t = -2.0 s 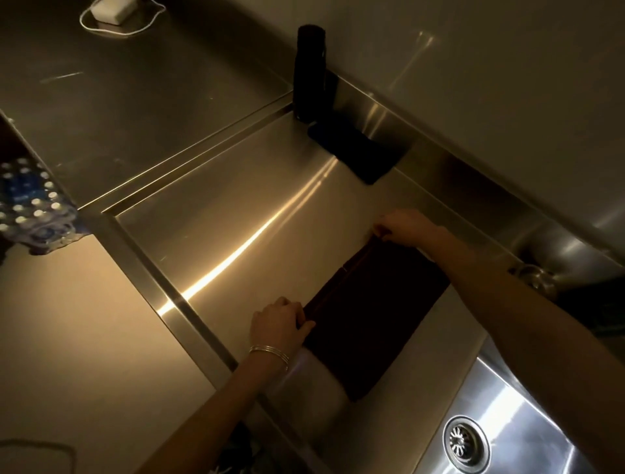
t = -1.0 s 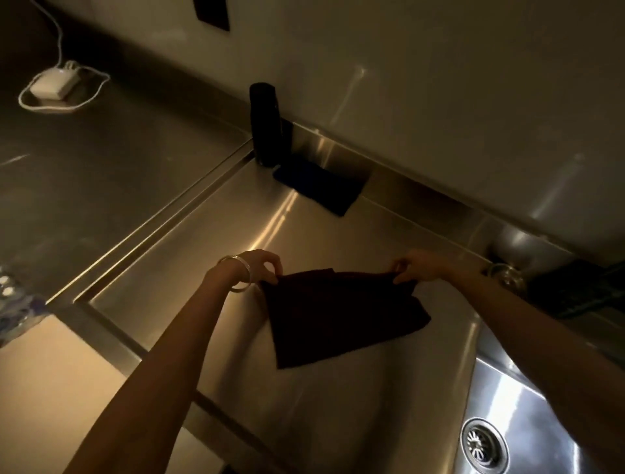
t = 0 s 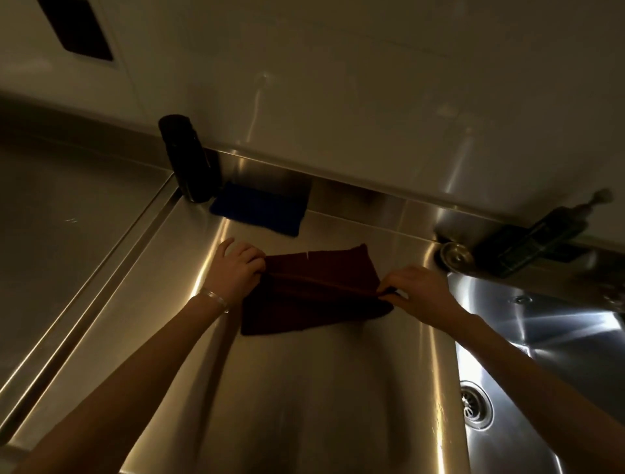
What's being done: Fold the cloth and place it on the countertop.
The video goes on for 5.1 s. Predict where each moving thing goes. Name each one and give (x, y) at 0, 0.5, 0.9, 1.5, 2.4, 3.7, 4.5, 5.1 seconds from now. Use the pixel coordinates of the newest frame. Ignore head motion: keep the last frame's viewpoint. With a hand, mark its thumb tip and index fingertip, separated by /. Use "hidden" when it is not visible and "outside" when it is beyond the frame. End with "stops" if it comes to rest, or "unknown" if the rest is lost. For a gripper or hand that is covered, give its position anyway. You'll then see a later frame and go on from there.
dark red cloth: (312, 291) (324, 358) (329, 365) (330, 370) (332, 373) (335, 428) (326, 363) (305, 361)
left hand: (254, 278)/(258, 273) (256, 452)/(257, 452) (264, 394)/(275, 375) (269, 416)/(278, 398) (248, 445)/(257, 423) outside/(229, 452) (261, 315)/(263, 299) (251, 405)/(236, 387)
right hand: (387, 302)/(382, 293) (429, 436)/(420, 427) (422, 433)/(409, 421) (424, 452)/(414, 446) (423, 438)/(405, 416) (443, 449)/(426, 441) (392, 317)/(389, 308) (294, 270)/(290, 263)

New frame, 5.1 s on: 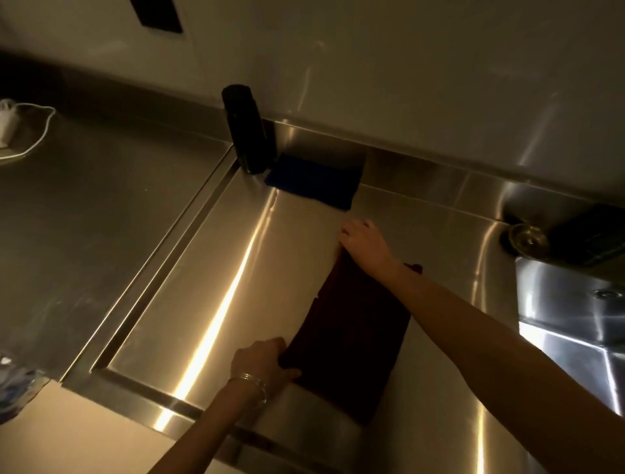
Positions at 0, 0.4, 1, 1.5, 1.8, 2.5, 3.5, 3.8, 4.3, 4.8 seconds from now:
dark red cloth: (353, 332) (359, 319) (360, 362) (359, 353) (360, 355) (363, 327) (370, 292) (371, 292) (362, 286) (316, 171)
left hand: (301, 365)/(287, 348) (294, 387)/(306, 362) (309, 434)/(314, 413) (311, 357)/(310, 341) (306, 438)/(316, 407) (321, 349)/(325, 327) (320, 268)/(320, 256) (346, 274)/(333, 275) (330, 278)/(319, 264) (281, 157)/(277, 150)
right hand: (346, 242)/(342, 236) (346, 405)/(351, 383) (385, 465)/(376, 435) (418, 380)/(412, 367) (397, 446)/(388, 406) (403, 364)/(403, 341) (417, 295)/(426, 292) (409, 296)/(415, 290) (402, 286)/(407, 279) (344, 171)/(356, 168)

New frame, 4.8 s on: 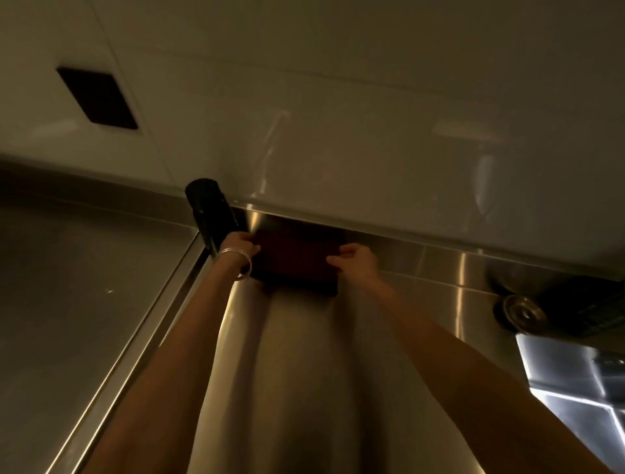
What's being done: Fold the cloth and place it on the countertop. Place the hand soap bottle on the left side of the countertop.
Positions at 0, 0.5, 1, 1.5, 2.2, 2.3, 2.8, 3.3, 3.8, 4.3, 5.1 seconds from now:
dark green pump bottle: (601, 313) (601, 313) (601, 313) outside (573, 312) (510, 306) (371, 253) (361, 247) (363, 255) stops
left hand: (257, 249)/(251, 239) (259, 260)/(249, 245) (413, 352)/(421, 330) (521, 384)/(522, 359) (579, 378)/(552, 330) (519, 359)/(488, 311) (374, 289)/(354, 260) (366, 284)/(346, 258) (461, 347)/(448, 334) outside outside
right hand: (327, 260)/(338, 253) (335, 269)/(345, 266) (620, 375)/outside outside (612, 297)/(606, 262) (541, 291)/(540, 261) (373, 242)/(383, 225) (358, 241)/(368, 213) (611, 363)/(620, 327) outside outside

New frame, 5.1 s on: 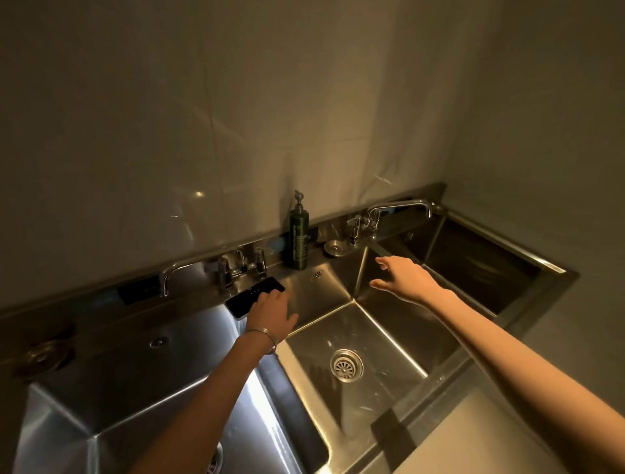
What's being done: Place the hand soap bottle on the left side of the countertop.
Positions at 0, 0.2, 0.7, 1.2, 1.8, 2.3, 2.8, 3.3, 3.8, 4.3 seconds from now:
dark green pump bottle: (299, 237) (299, 237) (299, 237) (303, 238) (300, 303) outside outside outside outside outside
left hand: (296, 313)/(288, 296) (304, 298)/(297, 282) (314, 298)/(308, 285) (304, 304)/(295, 291) (329, 347)/(300, 330) outside outside outside outside outside
right hand: (369, 282)/(377, 255) (355, 259)/(361, 238) (310, 227)/(313, 218) (301, 227)/(300, 219) (295, 279)/(293, 271) outside outside outside outside outside

